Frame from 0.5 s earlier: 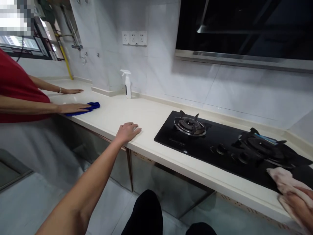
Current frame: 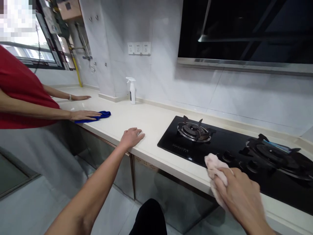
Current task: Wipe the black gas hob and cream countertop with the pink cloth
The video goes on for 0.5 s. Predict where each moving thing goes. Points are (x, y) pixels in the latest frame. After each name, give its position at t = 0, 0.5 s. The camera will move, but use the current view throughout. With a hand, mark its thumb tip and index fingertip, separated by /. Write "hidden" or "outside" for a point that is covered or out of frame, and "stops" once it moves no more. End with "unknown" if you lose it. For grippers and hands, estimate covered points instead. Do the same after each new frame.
pink cloth: (218, 176) (164, 154)
right hand: (217, 175)/(217, 171) (157, 160)/(158, 152)

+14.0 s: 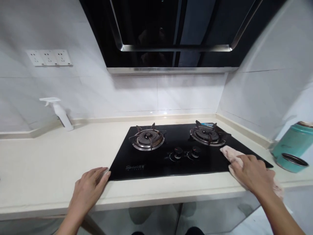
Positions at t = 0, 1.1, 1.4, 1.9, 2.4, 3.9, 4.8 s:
pink cloth: hidden (172, 186) (224, 197) (218, 187) (227, 193) (198, 213) (137, 221)
left hand: (108, 174)/(107, 170) (108, 174)/(108, 171) (108, 174)/(109, 170) (108, 175)/(108, 171) (108, 174)/(109, 170) (109, 175)/(110, 171) (72, 227)/(80, 212)

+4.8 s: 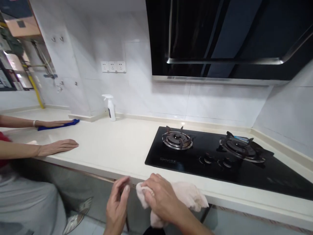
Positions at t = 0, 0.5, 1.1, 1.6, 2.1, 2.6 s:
pink cloth: (174, 197) (147, 215) (123, 214) outside (91, 194) (175, 163)
left hand: (128, 184)/(129, 177) (143, 218)/(144, 202) (124, 196)/(129, 183) (94, 229)/(95, 214) (95, 173)/(93, 164) (179, 167)/(179, 158)
right hand: (145, 190)/(142, 190) (154, 187)/(151, 190) (176, 186)/(171, 188) outside/(110, 231) (203, 204)/(195, 198) (228, 180)/(226, 178)

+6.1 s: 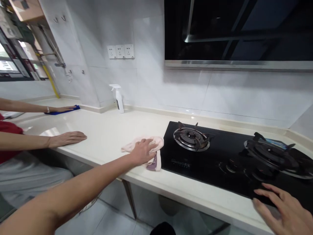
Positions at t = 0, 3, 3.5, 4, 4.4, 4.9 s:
pink cloth: (148, 150) (133, 166) (176, 185) (270, 213) (273, 230) (210, 200)
left hand: (155, 152)/(158, 145) (139, 169)/(142, 158) (189, 204)/(189, 183) outside/(297, 223) outside/(264, 209) (162, 155)/(160, 153)

